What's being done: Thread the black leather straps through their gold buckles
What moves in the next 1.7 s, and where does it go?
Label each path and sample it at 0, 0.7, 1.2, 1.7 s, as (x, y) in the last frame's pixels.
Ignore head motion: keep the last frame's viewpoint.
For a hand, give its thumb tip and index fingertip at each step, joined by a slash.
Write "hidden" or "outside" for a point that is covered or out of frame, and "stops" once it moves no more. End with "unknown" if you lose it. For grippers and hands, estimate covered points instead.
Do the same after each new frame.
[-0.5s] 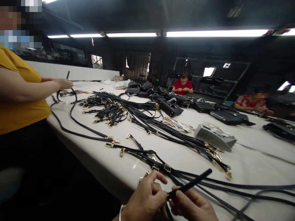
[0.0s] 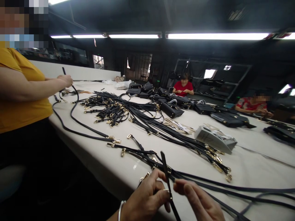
long black leather strap: (169, 187) (163, 179) (165, 188) (157, 194)
short black strap with gold buckle: (170, 198) (164, 188) (154, 182) (155, 193)
left hand: (173, 196)/(171, 185) (167, 194)/(167, 184) (156, 195)/(155, 182) (165, 216)/(164, 198)

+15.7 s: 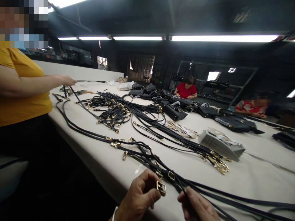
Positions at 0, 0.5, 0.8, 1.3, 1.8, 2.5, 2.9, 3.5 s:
long black leather strap: hidden hidden hidden (179, 205) (177, 206) (188, 199) (188, 200) (188, 203)
short black strap with gold buckle: (160, 187) (158, 185) (166, 197) (169, 202) (169, 207) (171, 211) stops
left hand: (163, 191)/(159, 186) (159, 191)/(160, 184) (168, 202)/(166, 193) (178, 209)/(185, 202) (166, 209)/(173, 208) (172, 215)/(170, 213) (172, 215)/(172, 218) (176, 209)/(174, 212)

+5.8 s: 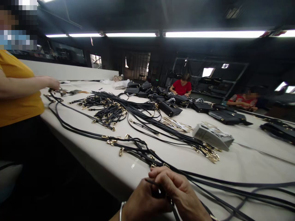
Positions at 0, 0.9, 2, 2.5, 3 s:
long black leather strap: (168, 196) (167, 201) (161, 199) (169, 194) (173, 202)
short black strap with gold buckle: (160, 192) (159, 197) (157, 195) (157, 194) (162, 201)
left hand: (172, 207)/(173, 198) (165, 212)/(162, 201) (156, 204)/(157, 194) (153, 196)/(150, 187) (164, 192)/(154, 204)
right hand: (163, 174)/(153, 179) (166, 188)/(174, 203) (163, 187)/(161, 198) (159, 198)/(162, 195) (163, 207)/(162, 188)

